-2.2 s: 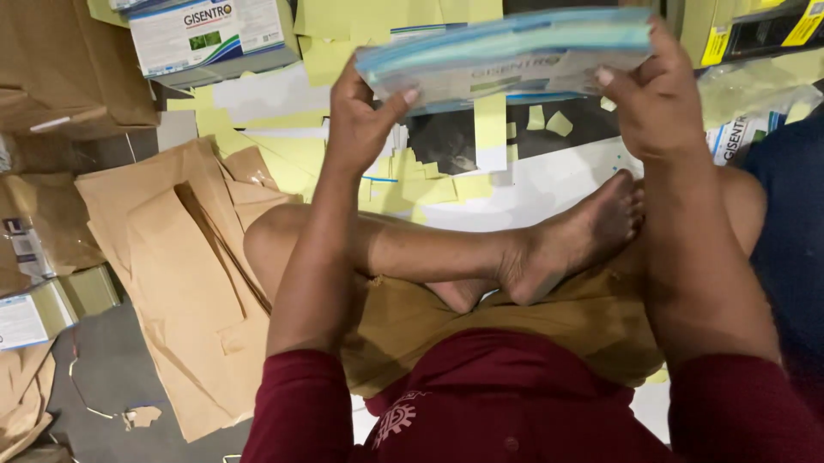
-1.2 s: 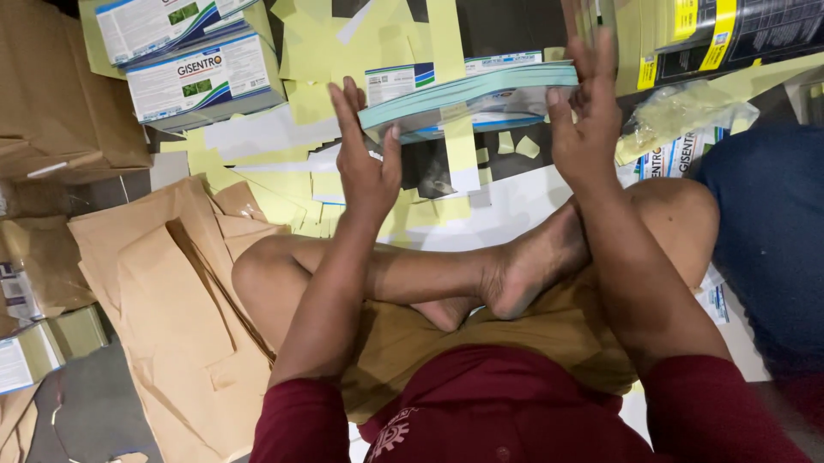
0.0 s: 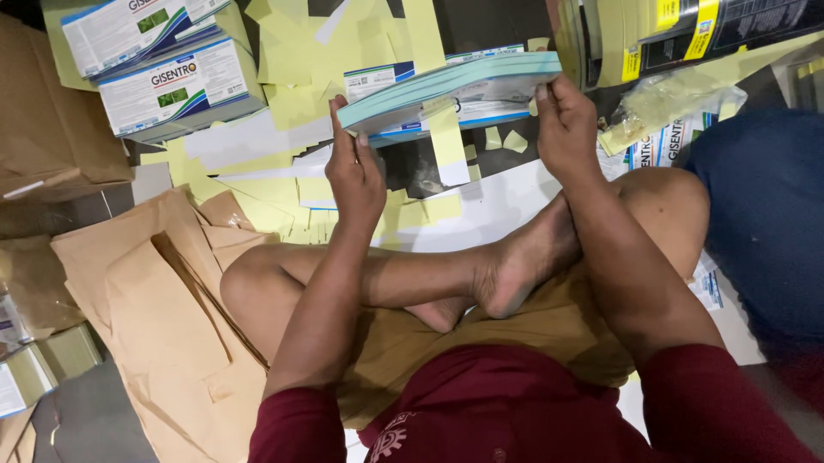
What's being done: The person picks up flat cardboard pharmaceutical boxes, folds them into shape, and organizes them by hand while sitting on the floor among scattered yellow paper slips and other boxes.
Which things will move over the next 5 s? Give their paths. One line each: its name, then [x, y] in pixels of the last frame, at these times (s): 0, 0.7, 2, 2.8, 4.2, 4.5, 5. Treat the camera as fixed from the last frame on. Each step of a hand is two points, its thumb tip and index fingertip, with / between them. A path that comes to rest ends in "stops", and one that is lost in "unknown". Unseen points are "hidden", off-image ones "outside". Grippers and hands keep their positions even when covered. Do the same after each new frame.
stack of Gisentro labels: [448, 90] [445, 89] [440, 80] [432, 85] [430, 89] [431, 83] [436, 85]
left hand: [358, 135]/[332, 97] [345, 126]/[344, 111] [337, 120]/[339, 104] [337, 116]/[339, 108] [415, 136]/[417, 113] [416, 133]/[416, 113] [409, 134]/[419, 113]
right hand: [541, 89]/[538, 68] [538, 93]/[537, 83] [544, 81]/[540, 82] [525, 70]/[521, 73] [516, 81]/[518, 85] [525, 79]/[524, 83] [467, 152]/[461, 148]

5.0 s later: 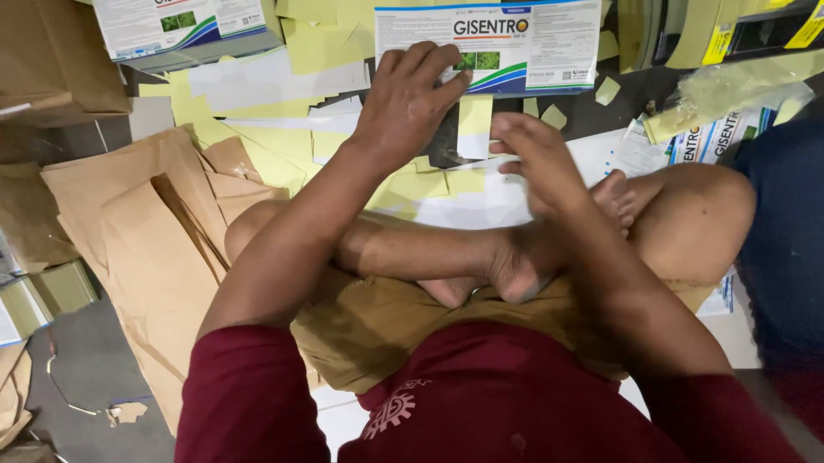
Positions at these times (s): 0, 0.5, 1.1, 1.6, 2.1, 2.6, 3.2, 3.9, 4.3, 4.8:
stack of Gisentro labels: [488, 48] [485, 50] [503, 52] [497, 61] [490, 75] [485, 48] [506, 52] [483, 49] [477, 51] [475, 51]
yellow and white paper strip: [474, 125] [474, 123] [491, 127] [553, 157] [505, 151] [479, 59] [488, 56] [472, 60] [470, 56] [468, 54]
left hand: [448, 100]/[464, 77] [442, 101]/[460, 80] [454, 104]/[474, 81] [485, 125]/[509, 100] [468, 134]/[486, 111] [446, 106]/[459, 84] [467, 105]/[473, 74] [454, 103]/[457, 81] [432, 111]/[448, 79] [426, 111]/[446, 60]
right hand: [504, 129]/[498, 124] [473, 114]/[466, 122] [487, 130]/[482, 136] [575, 14]/[590, 7] outside [486, 89]/[484, 82] [510, 112]/[497, 103] [481, 141]/[490, 134] [478, 47]/[491, 37] [477, 45]/[487, 43]

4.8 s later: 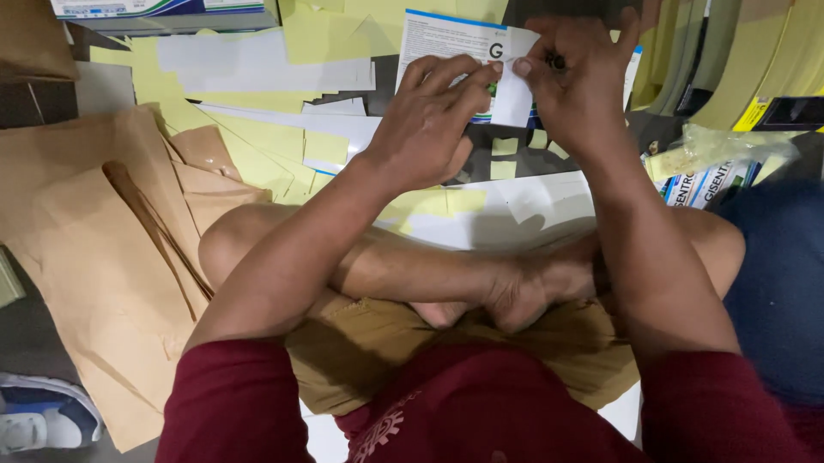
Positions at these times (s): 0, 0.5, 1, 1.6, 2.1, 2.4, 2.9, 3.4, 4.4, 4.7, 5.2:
stack of Gisentro labels: [518, 72] [515, 69] [523, 89] stops
yellow and white paper strip: [515, 77] [513, 75] [518, 96] stops
yellow and white paper strip: hidden hidden hidden hidden hidden [396, 81] [541, 87] [563, 80] [523, 110] [514, 119] [524, 124]
left hand: [455, 131]/[492, 81] [452, 136]/[492, 96] [374, 122]/[376, 94] [297, 146]/[285, 137] [251, 136]/[242, 144] [426, 220]/[432, 217] [483, 197]/[479, 191] [496, 198]/[495, 190] stops
right hand: [524, 67]/[535, 68] [508, 56]/[543, 7] [593, 91]/[641, 48] [547, 190]/[555, 171] [542, 202]/[550, 181] [509, 213]/[497, 204] [516, 177]/[510, 175] [511, 195]/[531, 162] [500, 187]/[522, 162] [502, 183]/[526, 171] [502, 186]/[528, 169]

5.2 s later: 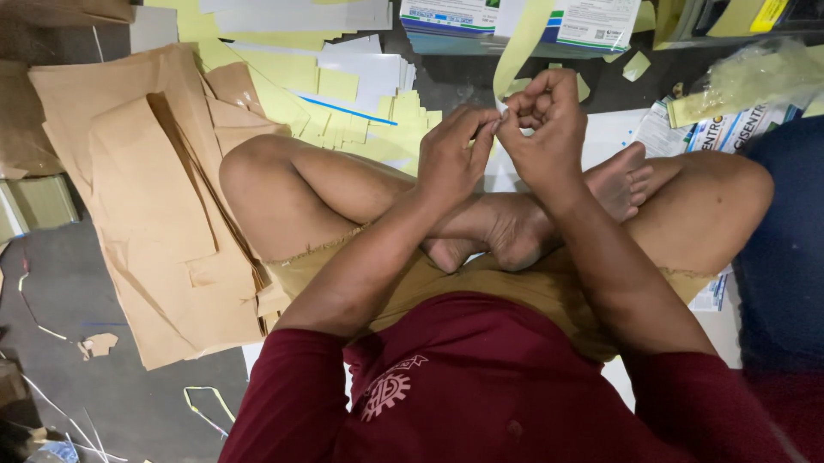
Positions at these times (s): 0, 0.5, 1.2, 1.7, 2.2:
yellow and white paper strip: [524, 39] [522, 39] [507, 40] [492, 25] [518, 12]
left hand: [493, 125]/[495, 114] [492, 123]/[491, 113] [478, 126]/[474, 122] [500, 94]/[493, 112] [489, 82]/[475, 104]
right hand: [503, 112]/[529, 91] [508, 111]/[530, 97] [511, 111]/[516, 86] [506, 115]/[507, 104] [685, 56]/[685, 69]

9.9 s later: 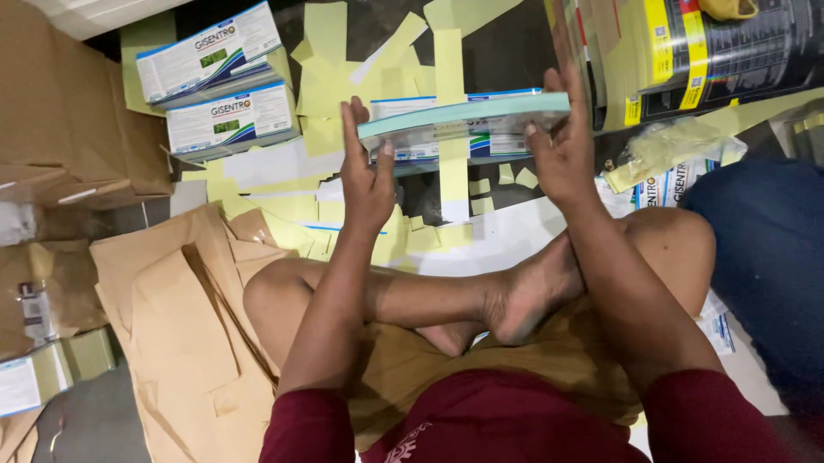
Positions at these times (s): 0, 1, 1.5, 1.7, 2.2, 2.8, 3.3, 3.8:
left hand: [389, 145]/[345, 102] [373, 153]/[352, 119] [360, 136]/[358, 120] [360, 129]/[365, 126] [364, 128]/[363, 127] [367, 127]/[364, 127] [367, 129]/[353, 121] [434, 155]/[434, 133]
right hand: [529, 130]/[565, 72] [547, 121]/[542, 108] [555, 113]/[556, 111] [559, 119]/[549, 114] [547, 114]/[539, 109] [540, 112]/[536, 107] stops

